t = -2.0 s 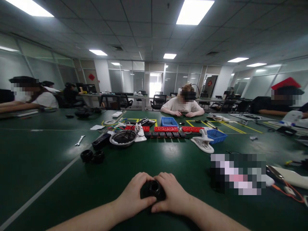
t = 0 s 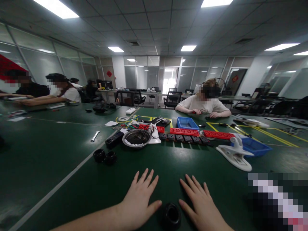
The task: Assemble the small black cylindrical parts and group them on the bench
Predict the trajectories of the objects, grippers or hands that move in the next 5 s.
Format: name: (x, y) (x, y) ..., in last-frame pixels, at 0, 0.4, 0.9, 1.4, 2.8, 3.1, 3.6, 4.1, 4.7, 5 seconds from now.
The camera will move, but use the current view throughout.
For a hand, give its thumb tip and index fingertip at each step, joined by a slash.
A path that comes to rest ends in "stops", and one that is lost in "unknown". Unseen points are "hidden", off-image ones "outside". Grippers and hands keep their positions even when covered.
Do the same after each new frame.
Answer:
black cylindrical threaded fitting: (172, 215) (172, 215) (172, 215) (172, 215) (172, 217) (172, 217) (171, 208) (174, 216) (176, 222) (173, 218)
left hand: (162, 202)/(161, 176) (162, 202)/(161, 177) (161, 202)/(161, 177) (160, 204)/(160, 179) outside/(169, 196) outside/(178, 210) (178, 227)/(169, 203) outside/(177, 211) outside/(180, 215) outside/(177, 213)

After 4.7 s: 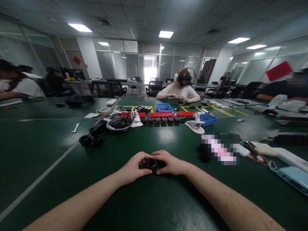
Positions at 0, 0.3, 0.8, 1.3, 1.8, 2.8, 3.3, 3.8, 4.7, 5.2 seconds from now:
right hand: (157, 177)/(149, 162) (150, 176)/(153, 164) (155, 176)/(153, 168) (148, 171)/(155, 163) (155, 177)/(152, 167) (147, 172)/(156, 167) (196, 208)/(152, 194) (190, 184)/(171, 179) (151, 175)/(154, 163) (153, 175)/(150, 164)

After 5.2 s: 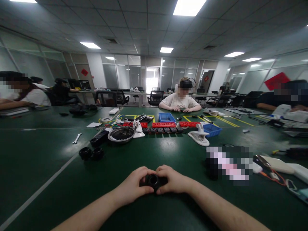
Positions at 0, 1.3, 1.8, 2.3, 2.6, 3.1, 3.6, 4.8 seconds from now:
black cylindrical threaded fitting: (153, 182) (153, 178) (152, 178) (152, 178) (153, 177) (153, 179) (153, 180) (151, 176)
left hand: (152, 190)/(157, 176) (154, 185)/(154, 173) (154, 185)/(153, 173) (154, 185)/(154, 173) (153, 186)/(156, 174) (154, 185)/(154, 174) (152, 189)/(157, 175) (152, 182)/(153, 171)
right hand: (156, 196)/(152, 182) (151, 193)/(162, 176) (161, 167)/(166, 176) (164, 162)/(171, 174) (161, 187)/(156, 176) (152, 195)/(158, 180) (158, 194)/(155, 180) (150, 191)/(157, 177)

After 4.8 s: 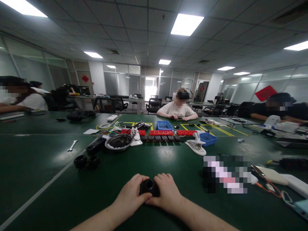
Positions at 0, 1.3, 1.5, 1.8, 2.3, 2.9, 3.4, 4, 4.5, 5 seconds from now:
left hand: (149, 194)/(150, 182) (150, 203)/(150, 186) (150, 202)/(152, 185) (150, 204)/(155, 185) (150, 203)/(153, 184) (150, 201)/(153, 180) (151, 201)/(150, 183) (151, 202)/(152, 184) (148, 203)/(153, 183) (150, 200)/(150, 182)
right hand: (147, 204)/(154, 189) (150, 203)/(155, 192) (148, 210)/(149, 188) (153, 209)/(150, 192) (151, 210)/(148, 190) (151, 202)/(150, 188) (151, 199)/(153, 189) (151, 206)/(154, 190) (154, 202)/(150, 195) (149, 198)/(154, 190)

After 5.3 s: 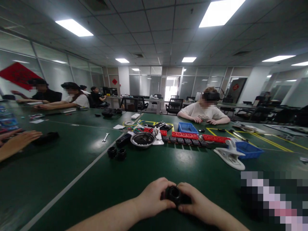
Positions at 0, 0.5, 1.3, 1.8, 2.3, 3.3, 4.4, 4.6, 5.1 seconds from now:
left hand: (173, 209)/(177, 189) (173, 206)/(176, 189) (173, 212)/(178, 194) (173, 207)/(172, 191) (174, 212)/(177, 195) (175, 212)/(175, 194) (176, 206)/(175, 195) (176, 207)/(176, 194) (175, 202)/(176, 190)
right hand: (178, 210)/(175, 200) (174, 215)/(174, 193) (175, 221)/(174, 194) (172, 208)/(179, 201) (180, 214)/(179, 200) (176, 217)/(178, 203) (176, 224)/(175, 194) (180, 218)/(177, 200) (171, 211)/(178, 195)

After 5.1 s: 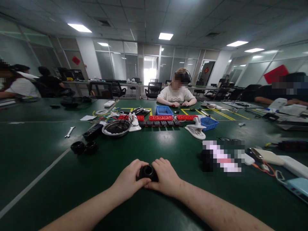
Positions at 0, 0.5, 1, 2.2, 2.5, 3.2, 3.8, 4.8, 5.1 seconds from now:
black cylindrical threaded fitting: (148, 173) (147, 172) (149, 176) (147, 173) (147, 175) (150, 178) (149, 178) (148, 175) (146, 171)
left hand: (148, 179)/(149, 169) (148, 180)/(146, 170) (148, 185)/(151, 172) (149, 178)/(148, 169) (147, 183)/(151, 170) (150, 189)/(151, 176) (148, 187)/(151, 174) (146, 185)/(154, 171) (148, 178)/(147, 168)
right hand: (144, 186)/(151, 172) (146, 185)/(153, 174) (154, 188)/(152, 177) (143, 188)/(150, 171) (152, 188)/(152, 177) (153, 193)/(154, 180) (155, 193)/(151, 179) (154, 188)/(149, 175) (145, 182)/(153, 173)

